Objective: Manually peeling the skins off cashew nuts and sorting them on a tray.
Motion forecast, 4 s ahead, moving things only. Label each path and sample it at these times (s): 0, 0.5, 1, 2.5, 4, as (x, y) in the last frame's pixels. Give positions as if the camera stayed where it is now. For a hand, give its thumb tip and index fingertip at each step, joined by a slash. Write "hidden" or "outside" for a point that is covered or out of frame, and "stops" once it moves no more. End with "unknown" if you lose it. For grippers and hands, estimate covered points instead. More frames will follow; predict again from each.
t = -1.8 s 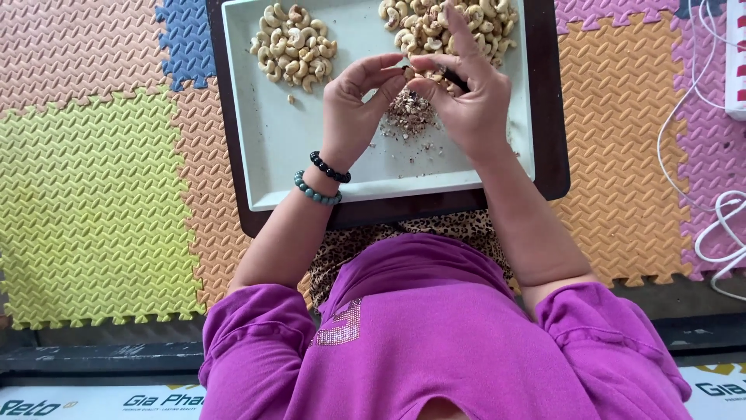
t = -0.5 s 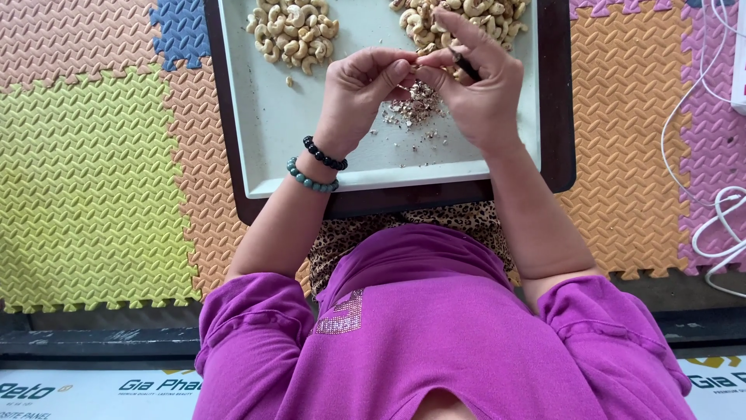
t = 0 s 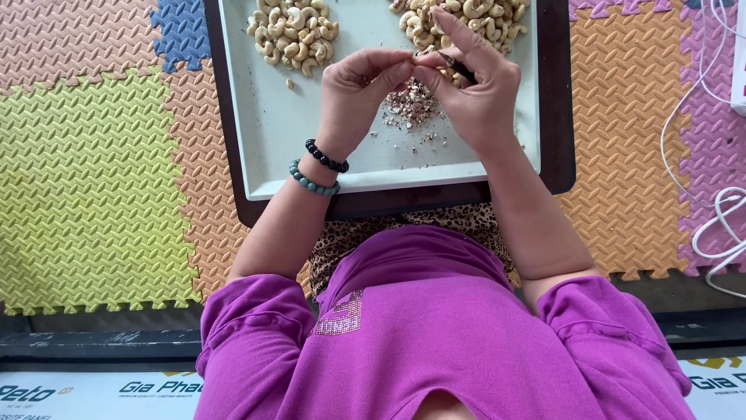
small black-handled peeling knife: (458, 66) (467, 58) (462, 67) (446, 87) (447, 87)
right hand: (412, 74)/(439, 17) (428, 56)/outside (412, 80)/(443, 13) (407, 82)/(406, 60) (414, 78)/(414, 68)

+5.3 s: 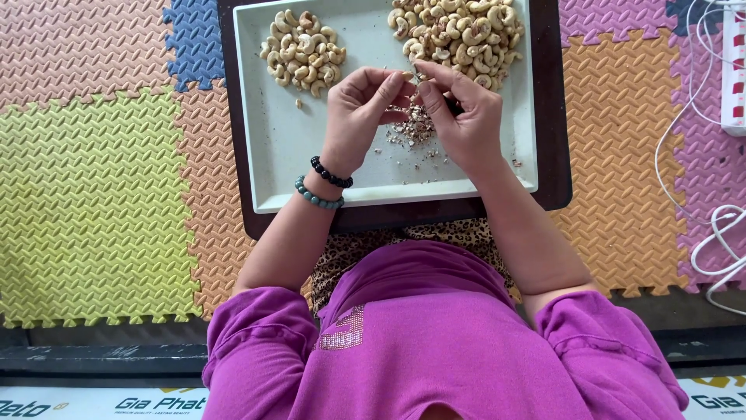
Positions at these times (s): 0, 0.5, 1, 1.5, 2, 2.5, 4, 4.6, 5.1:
small black-handled peeling knife: (450, 103) (467, 93) (470, 94) (452, 101) (449, 102) (457, 104) (459, 108) (459, 107) (448, 104)
left hand: (396, 82)/(402, 80) (324, 51)/(317, 29) (385, 24)/(389, 22) (406, 85)/(412, 51) (406, 89)/(415, 60) (409, 86)/(413, 75) (409, 93)/(409, 70) (412, 95)/(406, 68) (399, 84)/(407, 71)
right hand: (419, 89)/(421, 64) (437, 74)/(438, 56) (441, 74)/(442, 54) (422, 89)/(424, 54) (416, 97)/(422, 64) (417, 84)/(416, 61) (422, 80)/(419, 66) (426, 80)/(420, 61) (420, 89)/(415, 68)

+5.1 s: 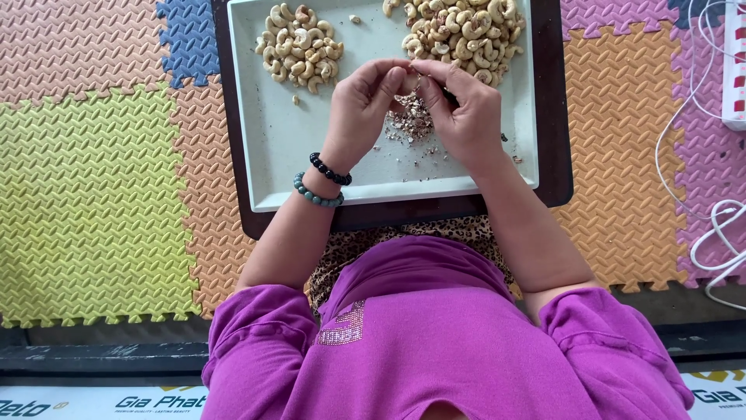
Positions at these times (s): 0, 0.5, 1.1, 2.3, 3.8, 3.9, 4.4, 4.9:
cashew nut: (409, 73) (392, 69) (399, 60) (413, 73) (412, 64) (410, 65) (409, 75) (409, 68)
left hand: (400, 79)/(408, 65) (393, 79)/(388, 46) (391, 75)/(396, 48) (407, 90)/(410, 67) (398, 80)/(404, 54) (396, 79)/(403, 51) (405, 87)/(409, 65) (407, 86)/(406, 52)
right hand: (421, 84)/(416, 63) (422, 85)/(420, 60) (423, 87)/(422, 68) (425, 78)/(420, 55) (422, 81)/(426, 49) (417, 85)/(420, 51) stops

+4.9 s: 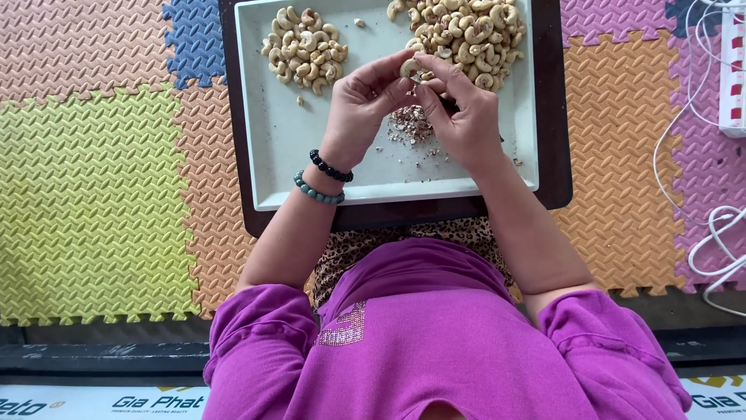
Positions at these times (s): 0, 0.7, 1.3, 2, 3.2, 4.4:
left hand: (408, 86)/(407, 52) (410, 88)/(411, 60) (397, 69)/(412, 61) (371, 68)/(378, 50) (405, 64)/(405, 34) (414, 82)/(408, 70)
right hand: (417, 92)/(420, 56) (420, 83)/(415, 64) (422, 81)/(418, 59) (426, 90)/(423, 74) (428, 86)/(430, 55) (424, 79)/(423, 54)

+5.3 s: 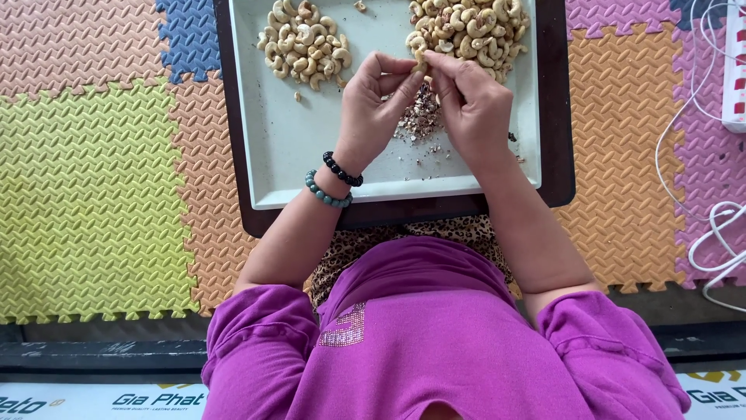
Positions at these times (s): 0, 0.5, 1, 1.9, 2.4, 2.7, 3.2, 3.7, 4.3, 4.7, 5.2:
cashew nut: (420, 63) (417, 63) (420, 64) (416, 60) (417, 68) (416, 64) (417, 71) (414, 69) (376, 56) hidden hidden
left hand: (419, 83)/(414, 70) (415, 83)/(410, 70) (419, 86)/(413, 70) (417, 82)/(414, 47) (419, 87)/(417, 57) (416, 82)/(414, 53) (418, 88)/(416, 62) (414, 85)/(411, 63) (374, 63)/(375, 54) (367, 14)/(368, 16) (389, 3)/outside
right hand: (433, 71)/(428, 52) (429, 74)/(424, 58) (430, 82)/(432, 50) (428, 84)/(429, 52) (428, 76)/(424, 58) (424, 85)/(426, 53) (429, 78)/(425, 59) (423, 84)/(421, 62) (437, 80)/(435, 58) (442, 73)/(443, 51) (446, 67)/(447, 44)

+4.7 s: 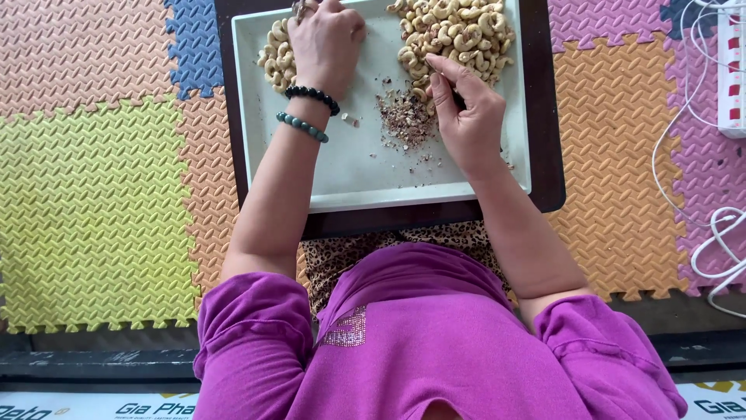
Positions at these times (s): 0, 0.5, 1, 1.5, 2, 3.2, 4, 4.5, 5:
left hand: (360, 24)/(361, 27) (382, 13)/(388, 6) (400, 77)/(408, 55) (401, 83)/(404, 59) (403, 78)/(410, 65) (402, 80)/(410, 66) (401, 79)/(407, 60) (407, 88)/(409, 68) (408, 90)/(406, 64)
right hand: (431, 79)/(431, 58) (435, 74)/(435, 51) (423, 83)/(422, 53) (415, 88)/(415, 63) (419, 86)/(416, 71) (418, 93)/(415, 75) (413, 88)/(414, 56) (414, 84)/(414, 63) (411, 88)/(417, 57)

